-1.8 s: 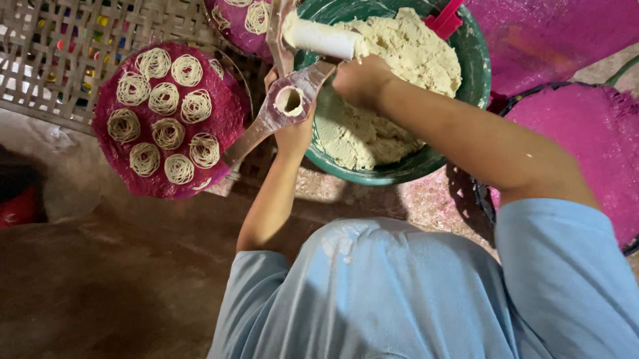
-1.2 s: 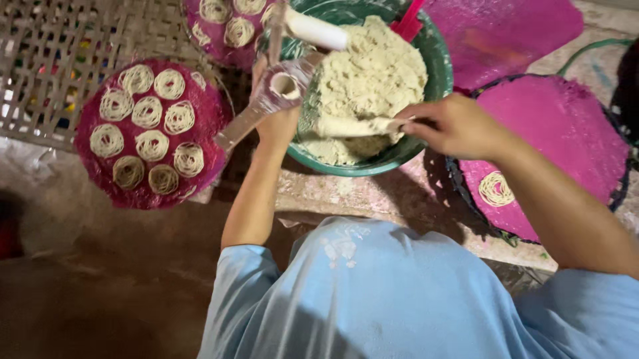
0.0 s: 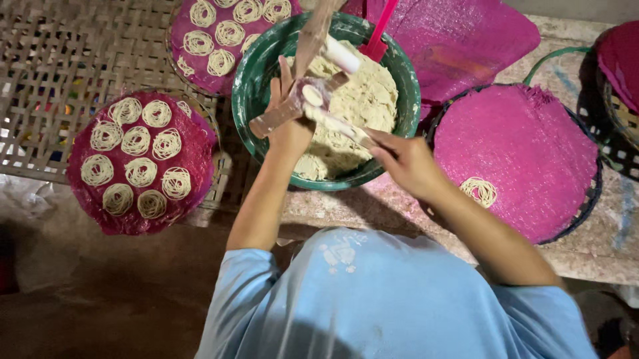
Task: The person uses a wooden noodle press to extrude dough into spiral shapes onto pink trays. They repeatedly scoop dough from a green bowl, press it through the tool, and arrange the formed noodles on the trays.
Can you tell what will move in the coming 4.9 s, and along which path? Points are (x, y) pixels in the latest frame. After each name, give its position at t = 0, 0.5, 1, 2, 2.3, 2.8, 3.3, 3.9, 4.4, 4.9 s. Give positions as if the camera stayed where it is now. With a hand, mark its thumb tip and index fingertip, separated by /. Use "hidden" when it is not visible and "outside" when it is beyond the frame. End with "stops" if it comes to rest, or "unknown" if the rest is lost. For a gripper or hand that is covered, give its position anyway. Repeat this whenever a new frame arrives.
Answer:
wooden noodle press: (310, 80) (293, 94) (421, 140) (549, 204) (617, 244) (598, 207) (543, 196) (522, 167) (522, 163) (529, 163)
wooden-handled dough knife: (354, 134) (349, 124) (299, 119) stops
black-rimmed tray with pink liner: (514, 162) (514, 162) (514, 162) (514, 162) (480, 157) (500, 168) (556, 161) stops
left hand: (321, 97)/(310, 60) (298, 109)/(299, 82) (379, 183)/(390, 154) (489, 189)/(512, 152) (422, 121)/(422, 109) (431, 180)/(414, 156) (491, 127)/(520, 117) (465, 98)/(478, 111) (460, 88)/(485, 100) (461, 173)/(461, 140)
right hand: (375, 149)/(371, 129) (394, 147)/(391, 136) (512, 100)/(450, 49) (558, 291)/(524, 244) (601, 314)/(572, 269) (606, 265)/(561, 229) (589, 231)/(543, 255) (551, 198)/(539, 224) (556, 194)/(546, 220) (559, 195)/(539, 207)

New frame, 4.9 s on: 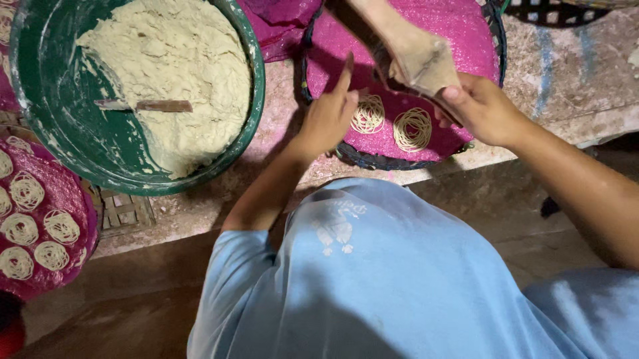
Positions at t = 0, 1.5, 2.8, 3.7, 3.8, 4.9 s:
wooden noodle press: (414, 58) (386, 82) (413, 40) outside (368, 2) outside
left hand: (354, 93)/(343, 52) (291, 25)/(311, 31) (344, 82)/(330, 42) outside outside (343, 36)/outside
right hand: (448, 90)/(440, 105) (426, 93)/(433, 128) (449, 63)/(440, 88) (418, 1)/(426, 28) (414, 6)/(417, 33) outside/(449, 8)

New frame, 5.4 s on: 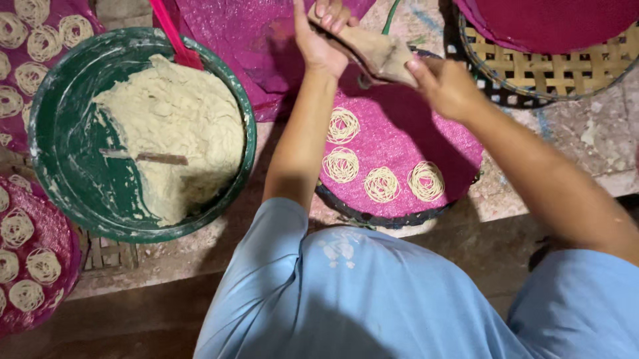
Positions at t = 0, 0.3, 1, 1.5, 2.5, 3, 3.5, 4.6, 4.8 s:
wooden noodle press: (377, 58) (382, 53) (390, 47) (411, 34) (317, 295) (198, 246) (117, 153) (74, 175) (73, 172)
wooden-handled dough knife: (144, 157) (144, 157) (144, 157) (144, 157) (144, 157) (144, 157) hidden (197, 168) (220, 189)
left hand: outside/(317, 16) outside/(322, 18) (317, 5)/(347, 10) (366, 52)/(372, 60) (345, 291)/(335, 285) (157, 252)/(174, 233) (148, 178)/(149, 164) (104, 171)/(80, 163) (103, 171)/(73, 161)
right hand: (411, 64)/(417, 75) (416, 55)/(422, 68) (425, 53)/(434, 77) (442, 49)/(440, 82) (388, 297)/(387, 235) (312, 276)/(320, 245) (194, 125)/(166, 97) (233, 176)/(244, 169) (261, 191)/(254, 187)

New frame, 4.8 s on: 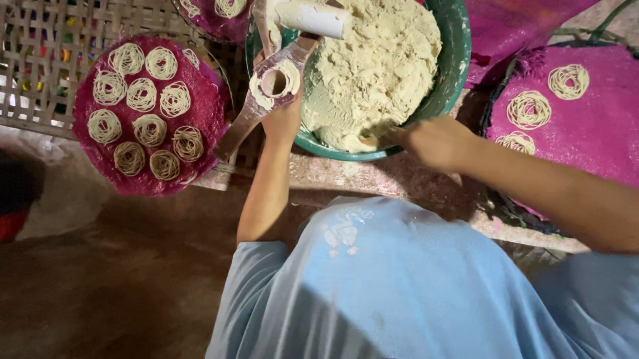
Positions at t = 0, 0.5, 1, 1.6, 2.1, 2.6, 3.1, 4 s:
wooden noodle press: (276, 65) (339, 78) (332, 53) (334, 52) (321, 45) (321, 45) (321, 19) (526, 147)
wooden-handled dough knife: (387, 133) (432, 86) (404, 73) (391, 61) (394, 51) (397, 57) (399, 49) (343, 122)
left hand: (299, 74)/(282, 54) (359, 99)/(346, 52) (345, 75)/(353, 53) (354, 75)/(358, 46) (349, 67)/(350, 36) (334, 63)/(339, 40) (351, 23)/outside (454, 177)/(471, 144)
right hand: (415, 150)/(404, 144) (470, 95)/(466, 84) (469, 79)/(461, 73) (471, 55)/(459, 48) (478, 66)/(455, 52) (436, 71)/(447, 66) (419, 78)/(408, 50) outside

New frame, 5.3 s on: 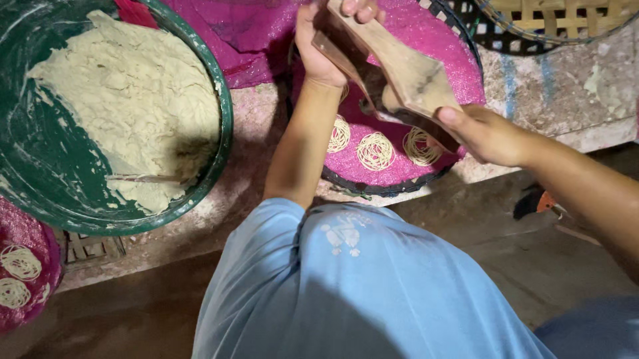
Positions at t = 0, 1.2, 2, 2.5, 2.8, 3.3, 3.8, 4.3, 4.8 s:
wooden noodle press: (404, 80) (412, 57) (464, 89) (454, 67) (448, 72) (461, 54) (509, 68) (477, 91) (483, 90)
left hand: (312, 4)/(335, 9) (347, 37)/(367, 52) outside/(406, 21) outside/(394, 4) outside/(387, 11) (406, 27)/(416, 44) (434, 56)/(428, 10) outside/(425, 25) outside/(423, 23)
right hand: (448, 113)/(442, 148) (448, 84)/(443, 111) (500, 112)/(478, 151) (490, 91)/(489, 126) (486, 97)/(485, 133) (497, 83)/(485, 108) (535, 103)/(511, 135) (505, 116)/(497, 142) (517, 111)/(510, 143)

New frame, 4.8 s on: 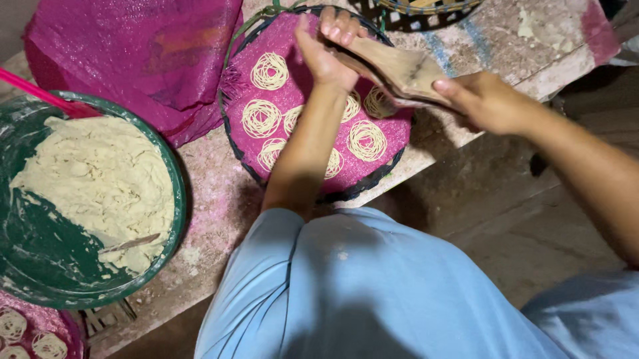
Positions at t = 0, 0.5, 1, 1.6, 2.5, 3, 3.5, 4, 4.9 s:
wooden noodle press: (401, 72) (413, 48) (414, 33) (308, 47) (323, 21) outside (275, 244) (206, 295) (96, 228)
left hand: (302, 10)/(324, 32) (369, 40)/(386, 58) (355, 38)/(336, 4) (209, 13)/(234, 28) (251, 10)/(286, 12) (298, 60)/(284, 11) (298, 230)/(318, 190) (175, 305)/(184, 272) (144, 248)/(145, 231)
right hand: (438, 82)/(451, 112) (453, 65)/(460, 89) (454, 54)/(448, 84) (344, 46)/(364, 65) (367, 20)/(390, 51) outside/(394, 30) (341, 244)/(349, 178) (291, 309)/(307, 272) (316, 82)/(313, 71)

